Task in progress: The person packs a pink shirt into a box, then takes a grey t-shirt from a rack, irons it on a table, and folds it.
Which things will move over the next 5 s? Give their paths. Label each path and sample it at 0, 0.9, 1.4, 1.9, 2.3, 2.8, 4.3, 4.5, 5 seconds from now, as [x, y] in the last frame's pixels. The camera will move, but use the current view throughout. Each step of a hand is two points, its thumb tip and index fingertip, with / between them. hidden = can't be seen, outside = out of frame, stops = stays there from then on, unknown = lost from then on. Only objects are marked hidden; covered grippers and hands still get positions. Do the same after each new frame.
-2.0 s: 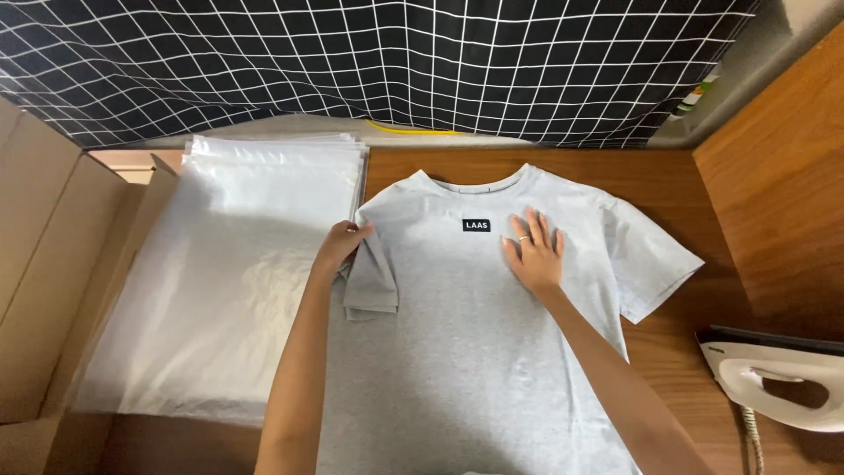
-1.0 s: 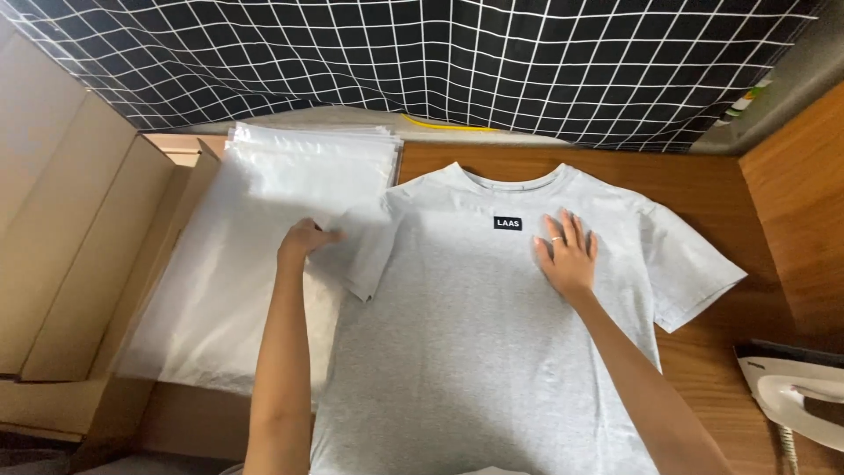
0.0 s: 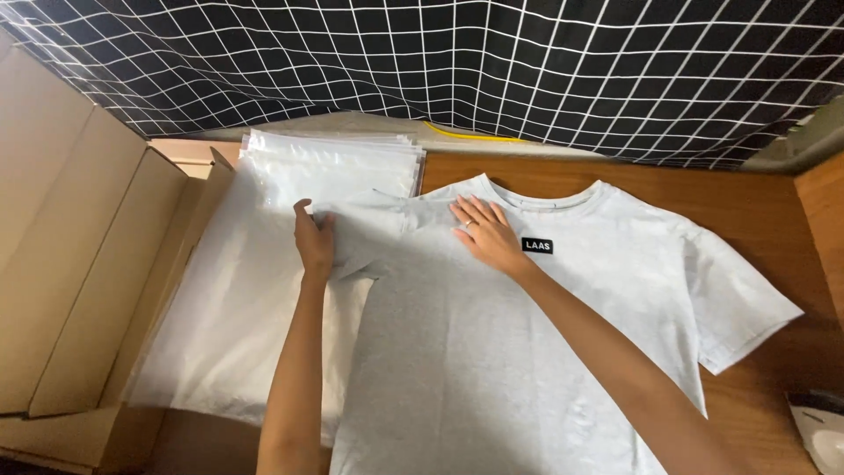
left hand: [328, 216]/[307, 203] [404, 203]/[398, 184] [352, 218]/[332, 203] [381, 218]/[369, 197] [481, 228]/[475, 201] [483, 223]/[469, 198] [484, 217]/[470, 194] [493, 214]/[477, 189] [479, 218]/[463, 194]
right hand: [454, 234]/[452, 209] [445, 203]/[445, 175] [459, 207]/[475, 182] [462, 212]/[474, 183] [565, 255]/[580, 233] [576, 253]/[592, 225] [682, 235]/[704, 228] [550, 230]/[562, 201] [606, 234]/[624, 214]

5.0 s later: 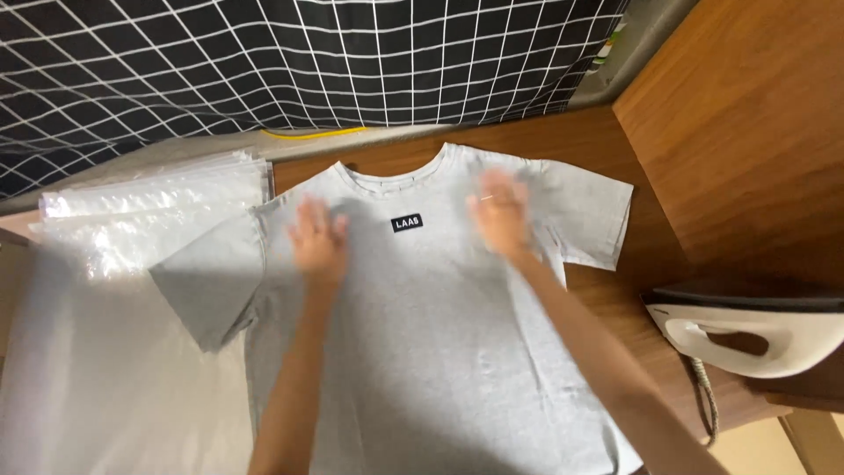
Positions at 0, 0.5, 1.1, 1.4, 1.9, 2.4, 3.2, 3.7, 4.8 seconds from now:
left hand: [346, 220]/[322, 200] [339, 275]/[313, 255] [368, 276]/[344, 249] [404, 286]/[388, 263] [376, 316]/[362, 295] [356, 352]/[336, 325] [340, 381]/[319, 354] [371, 411]/[345, 381] [387, 470]/[358, 446]
right hand: [472, 200]/[482, 177] [495, 245]/[510, 219] [503, 253]/[521, 225] [408, 295]/[411, 262] [461, 293]/[470, 265] [526, 300]/[535, 269] [545, 341]/[556, 306] [552, 371]/[563, 333] [589, 435]/[599, 399]

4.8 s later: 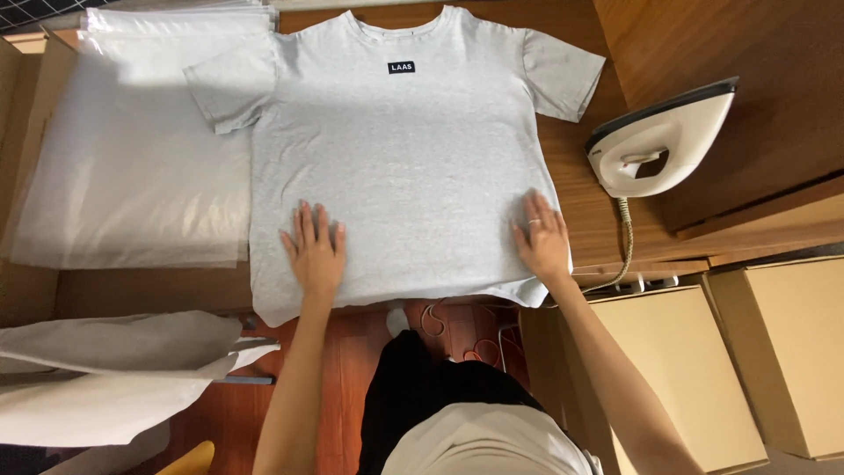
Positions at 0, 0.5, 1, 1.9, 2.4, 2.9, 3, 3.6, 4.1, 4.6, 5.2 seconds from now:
left hand: [343, 228]/[322, 208] [382, 236]/[369, 215] [384, 237]/[370, 216] [385, 238]/[370, 217] [386, 239]/[371, 217] [386, 239]/[371, 217] [385, 238]/[370, 217] [345, 250]/[331, 228] [403, 214]/[397, 187] [363, 166]/[349, 144] [318, 123]/[299, 110]
right hand: [513, 229]/[524, 197] [541, 263]/[551, 256] [579, 253]/[596, 240] [571, 247]/[577, 246] [572, 260]/[582, 259] [579, 253]/[592, 257] [586, 254]/[604, 258] [510, 228]/[522, 200] [436, 203]/[438, 175] [476, 161]/[488, 139] [490, 124]/[502, 99]

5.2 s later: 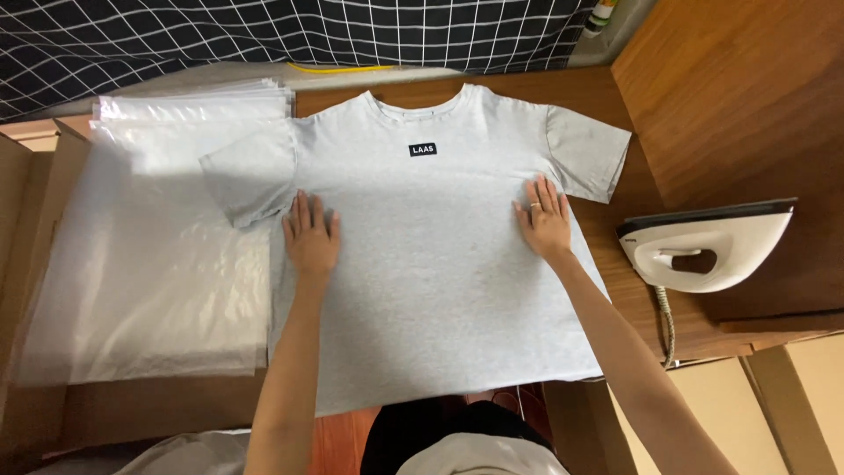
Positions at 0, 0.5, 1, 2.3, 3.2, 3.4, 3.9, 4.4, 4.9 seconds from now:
white clothes iron: [703, 247] [703, 247] [701, 246] [496, 352] [469, 361] [445, 355] [572, 331] [508, 379] [580, 372]
left hand: [339, 216]/[318, 200] [388, 278]/[372, 259] [422, 328]/[404, 312] [404, 334]/[397, 313] [351, 313]/[328, 294] [353, 314]/[329, 295] [353, 315]/[330, 296] stops
right hand: [516, 209]/[528, 184] [690, 265]/[765, 264] [726, 254]/[731, 264] [492, 338]/[494, 330] [456, 355]/[459, 337] [429, 348]/[435, 329] [578, 312]/[578, 305] [502, 379]/[501, 357] [581, 364]/[577, 349]

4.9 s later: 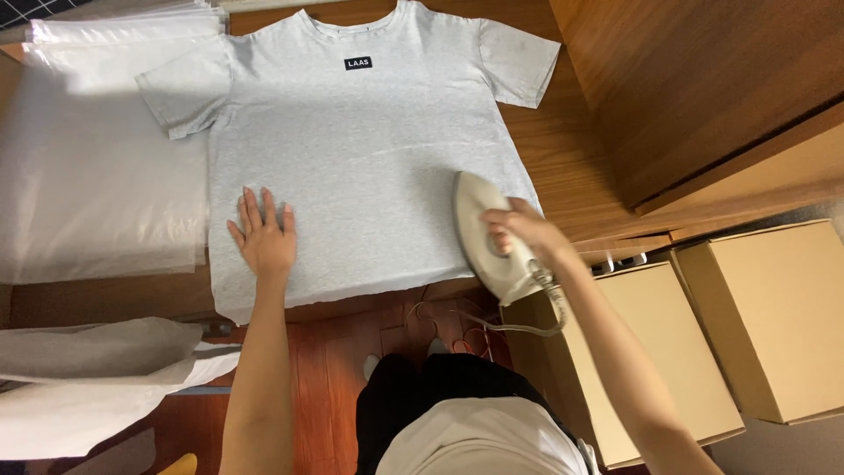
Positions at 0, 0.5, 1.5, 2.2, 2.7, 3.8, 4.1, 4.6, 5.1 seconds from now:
white clothes iron: [493, 239] [571, 238] [401, 147] [385, 124] [407, 92] [405, 36] [434, 32] [393, 38] [410, 27]
left hand: [288, 206]/[266, 193] [289, 209]/[267, 194] [293, 138]/[276, 122] [335, 103]/[326, 84] [317, 84]/[307, 64] [364, 55]/[360, 35] [364, 54]/[360, 34] [380, 46]/[385, 24] [380, 39]/[384, 21]
right hand: [483, 217]/[486, 212] [550, 208]/[557, 204] [387, 117]/[394, 121] [368, 94]/[380, 100] [396, 62]/[406, 71] outside/[405, 12] outside/[442, 4] [386, 5]/[394, 17] outside/[413, 1]

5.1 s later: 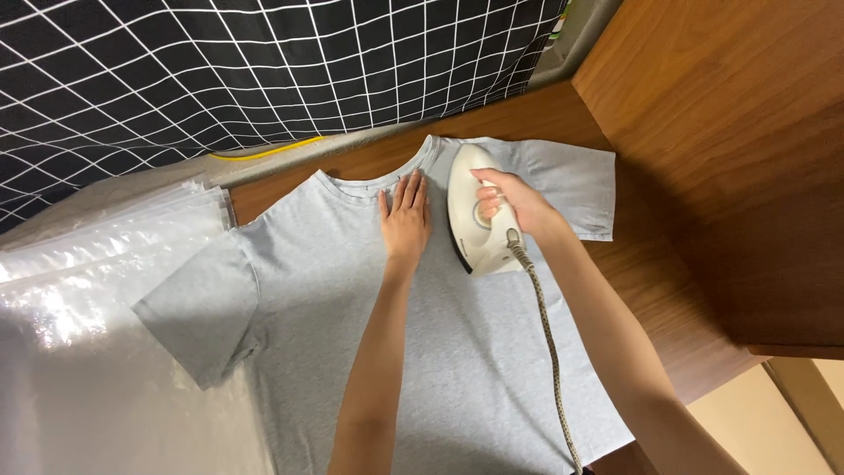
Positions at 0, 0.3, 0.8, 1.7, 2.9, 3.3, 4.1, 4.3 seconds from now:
white clothes iron: [481, 214] [511, 214] [437, 300] [471, 354] [514, 424] [603, 413] outside outside
left hand: [426, 201]/[425, 179] [427, 201]/[425, 179] [373, 259]/[364, 236] [368, 304]/[356, 286] [400, 391]/[393, 368] [405, 400]/[397, 378] [446, 443]/[430, 423] [447, 444]/[432, 424]
right hand: [470, 173]/[480, 183] [510, 166]/[516, 179] [412, 273]/[419, 273] [447, 327]/[451, 316] [491, 416]/[492, 382] [587, 383]/[579, 379] outside outside/[594, 463]

